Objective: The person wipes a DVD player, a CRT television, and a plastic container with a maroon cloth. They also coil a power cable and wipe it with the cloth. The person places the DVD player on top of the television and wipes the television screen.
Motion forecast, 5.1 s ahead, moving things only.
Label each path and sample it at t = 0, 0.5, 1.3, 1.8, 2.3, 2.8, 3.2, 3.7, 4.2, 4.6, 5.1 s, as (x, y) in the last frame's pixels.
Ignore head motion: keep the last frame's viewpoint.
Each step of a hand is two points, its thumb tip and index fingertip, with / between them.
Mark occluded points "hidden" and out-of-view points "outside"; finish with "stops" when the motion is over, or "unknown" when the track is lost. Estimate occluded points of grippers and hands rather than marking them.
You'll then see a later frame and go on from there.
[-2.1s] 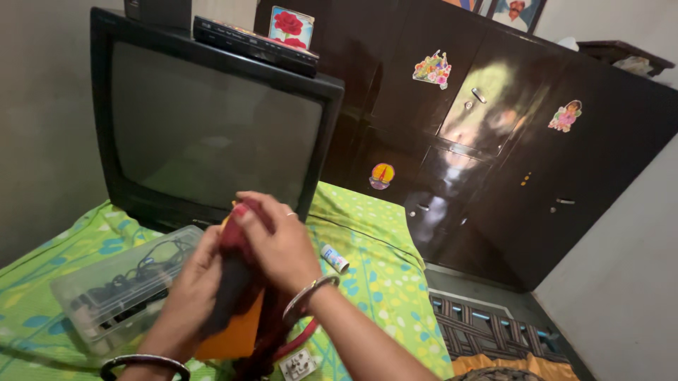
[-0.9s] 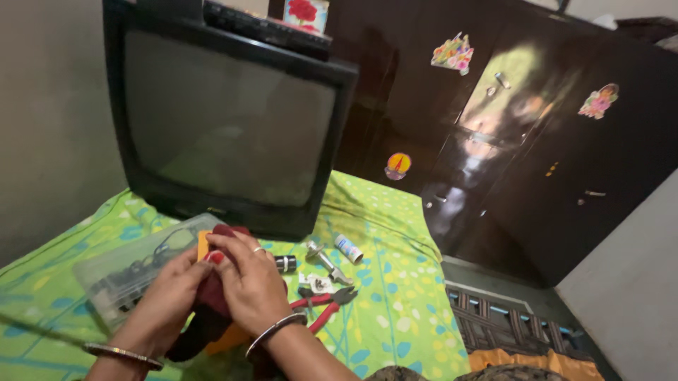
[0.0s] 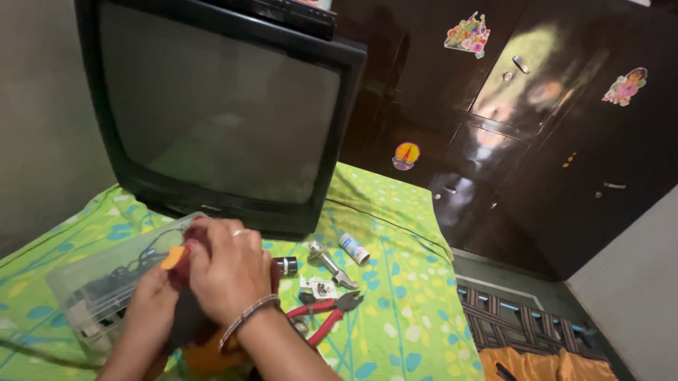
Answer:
orange plastic container: (201, 328) (216, 317) (188, 296) (203, 347) (157, 337) (198, 302) (215, 253) (202, 282) (186, 246) (152, 263) (132, 244)
maroon cloth: (193, 296) (229, 271) (237, 291) (241, 335) (241, 324) (246, 275) (151, 285) (163, 196) (156, 277) (244, 255) (177, 257)
left hand: (180, 270)/(193, 267) (189, 264)/(208, 271) (154, 253)/(192, 246) (154, 241)/(181, 236) outside/(89, 234) (197, 244)/(194, 244) (171, 240)/(196, 243) (162, 257)/(194, 254) (131, 255)/(168, 245) (71, 265)/(108, 268) (85, 241)/(143, 221)
right hand: (191, 248)/(199, 232) (222, 206)/(214, 203) (208, 219)/(207, 209) (160, 265)/(225, 273) (200, 278)/(234, 260) (237, 159)/(261, 155) (165, 296)/(132, 242) (118, 214)/(151, 163) (157, 291)/(167, 221) (257, 200)/(290, 171) (130, 299)/(134, 203)

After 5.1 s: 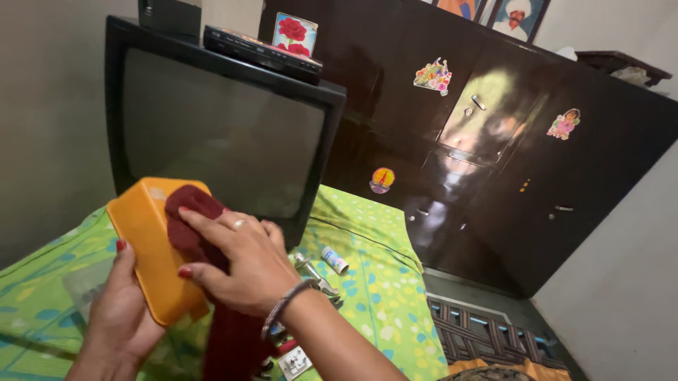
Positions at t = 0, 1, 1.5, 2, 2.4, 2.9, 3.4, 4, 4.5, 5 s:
orange plastic container: (159, 249) (194, 279) (188, 257) (200, 292) (200, 286) (215, 307) (190, 329) (219, 307) (219, 322) (216, 244)
maroon cloth: (212, 249) (223, 279) (197, 272) (219, 292) (207, 255) (262, 297) (212, 273) (253, 309) (274, 312) (269, 294)
left hand: (127, 245)/(166, 231) (172, 256)/(198, 251) (140, 255)/(188, 251) (184, 261)/(211, 255) (157, 244)/(195, 265) (226, 281)/(219, 290) (175, 261)/(185, 283) (226, 273)/(221, 288) (241, 294)/(234, 292) (243, 284)/(188, 235)
right hand: (183, 275)/(184, 212) (191, 222)/(218, 167) (170, 309)/(163, 272) (196, 229)/(201, 205) (192, 278)/(190, 243) (230, 228)/(234, 230) (198, 304)/(197, 272) (247, 253)/(257, 254) (249, 324)/(236, 274) (243, 270)/(253, 233)

